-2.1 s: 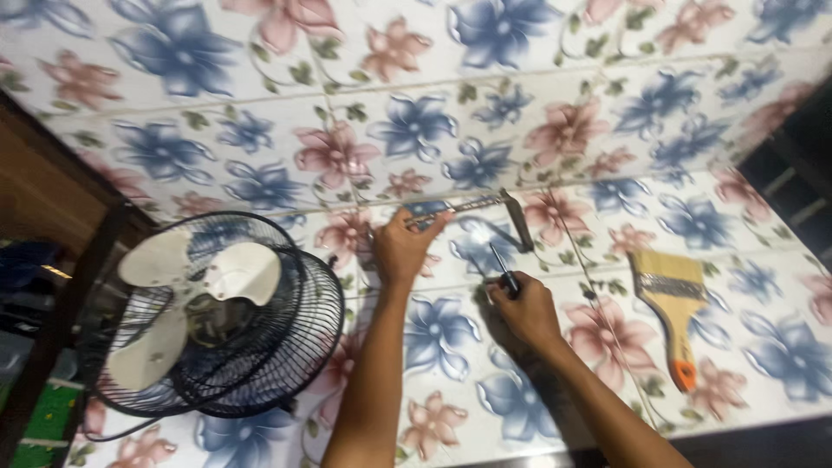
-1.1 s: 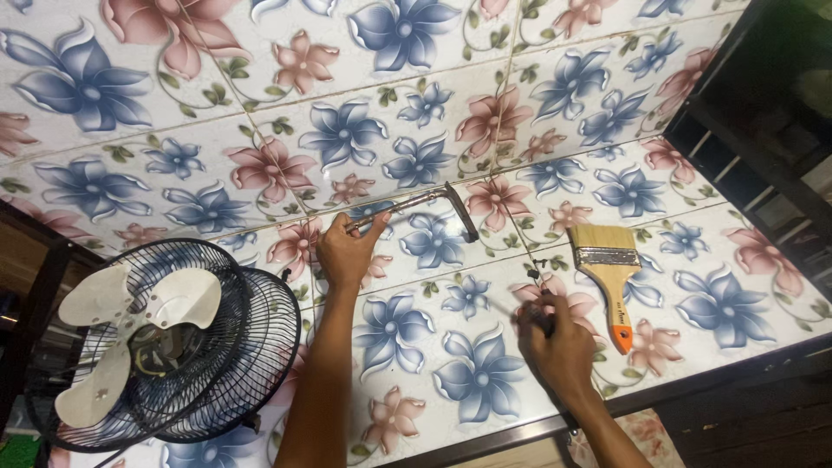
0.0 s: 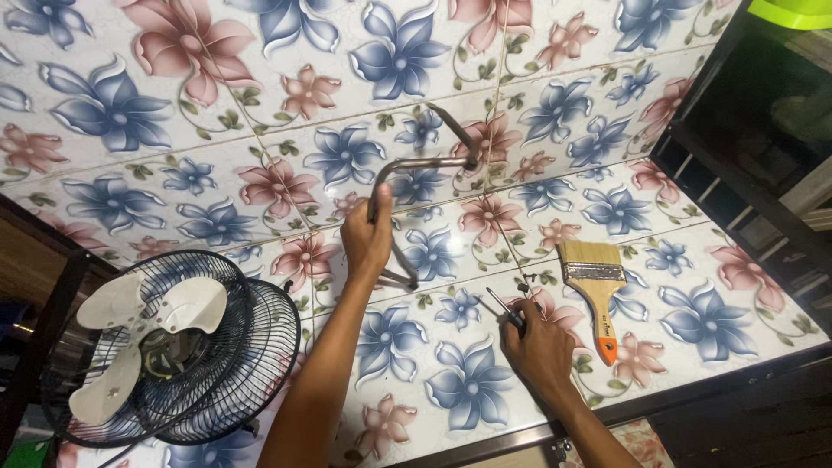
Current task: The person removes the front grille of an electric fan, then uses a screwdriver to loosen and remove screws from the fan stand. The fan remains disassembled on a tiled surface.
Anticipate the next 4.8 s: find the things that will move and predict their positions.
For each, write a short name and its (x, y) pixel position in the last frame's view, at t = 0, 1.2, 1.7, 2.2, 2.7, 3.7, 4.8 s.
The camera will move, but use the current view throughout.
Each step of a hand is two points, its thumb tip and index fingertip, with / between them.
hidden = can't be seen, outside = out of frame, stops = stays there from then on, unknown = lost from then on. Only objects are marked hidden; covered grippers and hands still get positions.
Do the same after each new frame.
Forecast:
bent metal tube fan stand: (382, 189) (397, 221) (412, 232) (426, 269) (439, 279) (432, 283) (446, 284)
left hand: (386, 187)/(381, 226) (383, 250)/(400, 247) (426, 246)/(367, 208) (421, 215)/(398, 158) (394, 245)/(372, 227) (394, 274)/(338, 252) (409, 293)/(358, 263)

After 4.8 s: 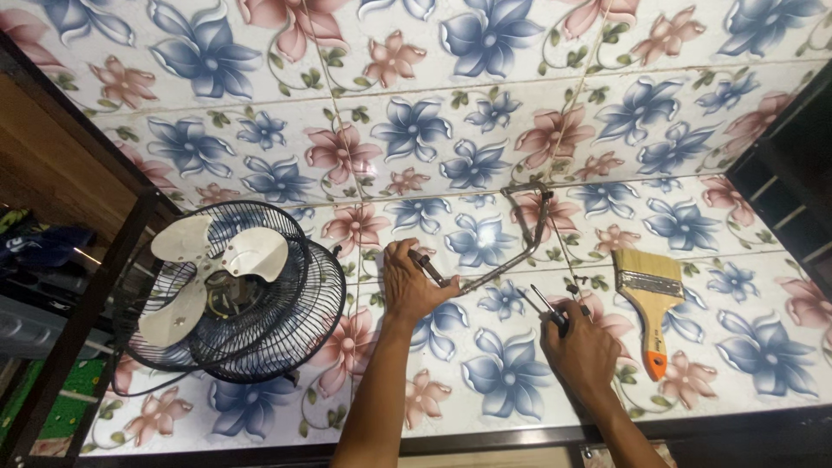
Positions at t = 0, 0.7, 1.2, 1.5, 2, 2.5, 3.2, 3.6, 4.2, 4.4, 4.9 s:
black-handled screwdriver: (554, 313) (468, 301) (456, 263) (451, 254) (452, 252) (454, 250) (445, 254) (451, 255) (437, 254) (431, 255) (441, 265)
right hand: (550, 322)/(560, 312) (468, 312)/(472, 298) (455, 271)/(463, 262) (449, 257)/(458, 253) (449, 256)/(458, 251) (447, 255)/(455, 250) (438, 257)/(460, 255) (450, 266)/(459, 260) (426, 255)/(452, 253) (434, 262)/(443, 261) (441, 262)/(441, 238)

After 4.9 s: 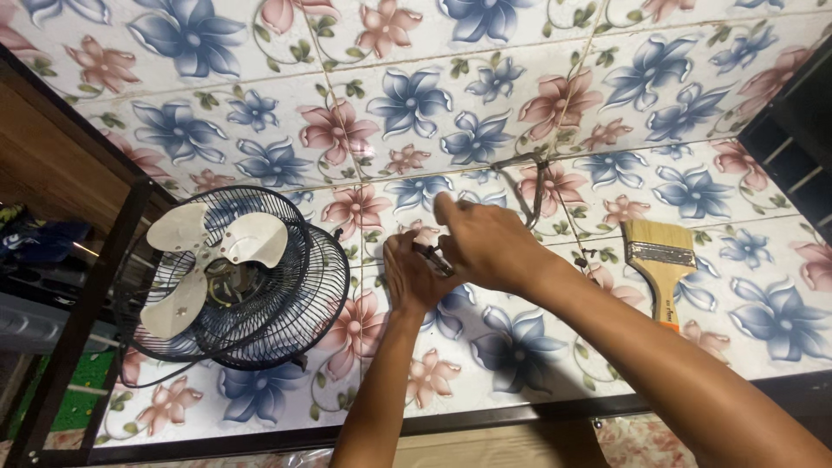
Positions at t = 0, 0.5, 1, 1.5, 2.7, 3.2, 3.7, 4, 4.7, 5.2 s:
bent metal tube fan stand: (508, 244) (520, 233) (522, 237) (524, 229) (520, 235) (520, 237) (516, 240) stops
black-handled screwdriver: (449, 243) (484, 248) (479, 252) (480, 251) (479, 251) (480, 249) (474, 257) (468, 256) (472, 256) (464, 249)
left hand: (468, 267)/(419, 229) (480, 277)/(427, 258) (478, 275)/(428, 255) (480, 277)/(427, 257) (478, 275)/(424, 254) (480, 275)/(425, 254) (477, 274)/(426, 253) (476, 272)/(426, 253) stops
right hand: (448, 240)/(447, 216) (483, 248)/(501, 208) (482, 257)/(484, 230) (481, 250)/(491, 215) (490, 252)/(491, 228) (494, 249)/(497, 222) (472, 257)/(488, 235) (478, 256)/(488, 231) (485, 258)/(485, 231) (464, 234)/(499, 244)

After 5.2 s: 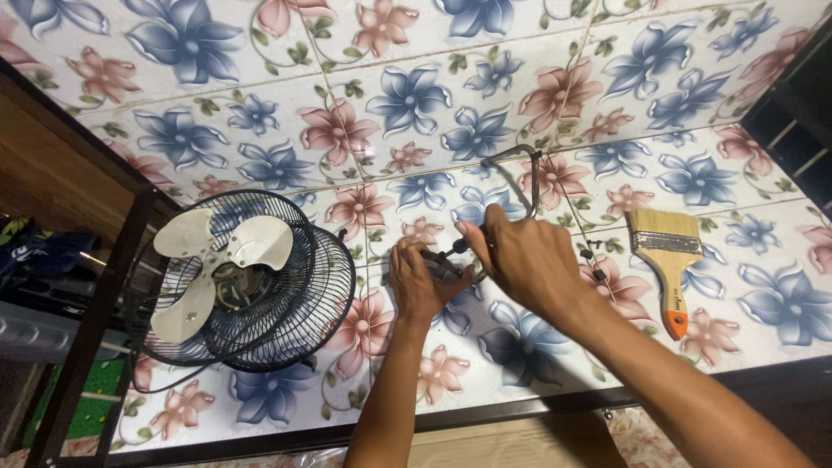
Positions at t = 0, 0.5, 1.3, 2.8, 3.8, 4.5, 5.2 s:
black-handled screwdriver: (464, 243) (464, 243) (465, 250) (451, 229) (457, 242) (450, 210) (447, 208)
left hand: (469, 267)/(421, 246) (469, 268)/(421, 245) (472, 268)/(424, 245) (456, 248)/(414, 215) (446, 234)/(417, 196) (441, 225)/(418, 194) (442, 225)/(418, 194)
right hand: (464, 228)/(499, 236) (469, 240)/(490, 229) (465, 248)/(478, 230) (454, 240)/(461, 221) (467, 254)/(468, 233) (462, 221)/(461, 204) (457, 217)/(455, 202)

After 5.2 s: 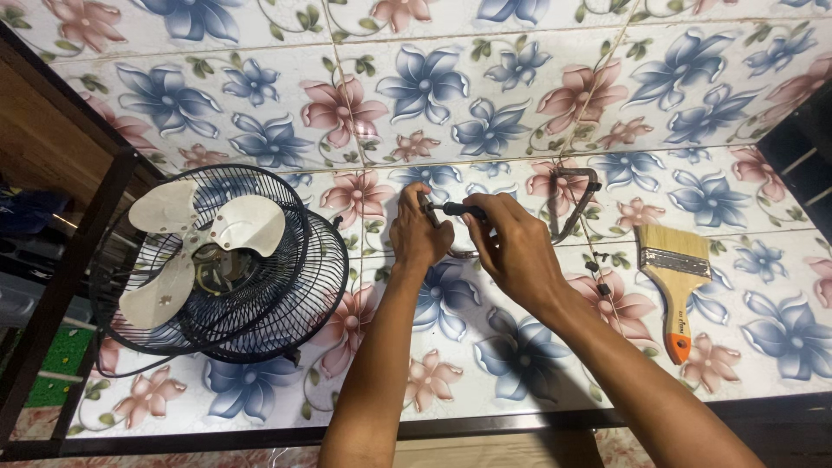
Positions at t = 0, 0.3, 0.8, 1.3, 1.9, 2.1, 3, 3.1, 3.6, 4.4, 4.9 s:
black-handled screwdriver: (458, 209) (457, 212) (461, 228) (458, 225) (448, 221) (437, 222) (450, 226) (451, 223) (461, 232) (458, 226) (442, 227)
left hand: (445, 225)/(423, 190) (443, 225)/(420, 191) (443, 231)/(421, 214) (443, 236)/(422, 217) (435, 219)/(409, 212) (429, 222)/(417, 215) (439, 228)/(408, 208) stops
right hand: (467, 220)/(467, 203) (471, 222)/(469, 204) (463, 228)/(474, 232) (462, 234)/(462, 224) (432, 218)/(462, 227) (422, 221)/(449, 226) (449, 229)/(471, 228) (452, 235)/(460, 214) (458, 240)/(470, 219) (454, 233)/(460, 218) (434, 229)/(455, 223)

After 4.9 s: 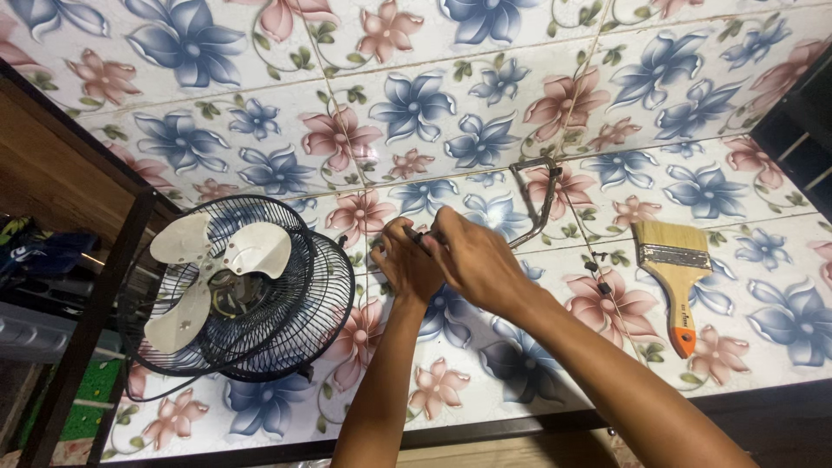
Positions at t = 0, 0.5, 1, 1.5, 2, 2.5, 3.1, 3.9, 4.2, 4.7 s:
black-handled screwdriver: (434, 237) (452, 231) (440, 239) (453, 229) (450, 231) (453, 236) (452, 227) (449, 229) (442, 231) (437, 235)
left hand: (435, 233)/(407, 222) (445, 240)/(410, 222) (443, 243)/(414, 222) (443, 247)/(410, 224) (444, 250)/(425, 234) (443, 243)/(408, 223) (443, 248)/(414, 227) (444, 247)/(417, 227) (440, 244)/(408, 222) (445, 238)/(408, 224)
right hand: (426, 240)/(446, 232) (443, 240)/(457, 211) (438, 250)/(443, 218) (463, 232)/(478, 201) (463, 236)/(468, 219) (461, 234)/(475, 218) (469, 229)/(470, 210) (460, 236)/(468, 216) (452, 232)/(460, 218) (441, 233)/(449, 220)

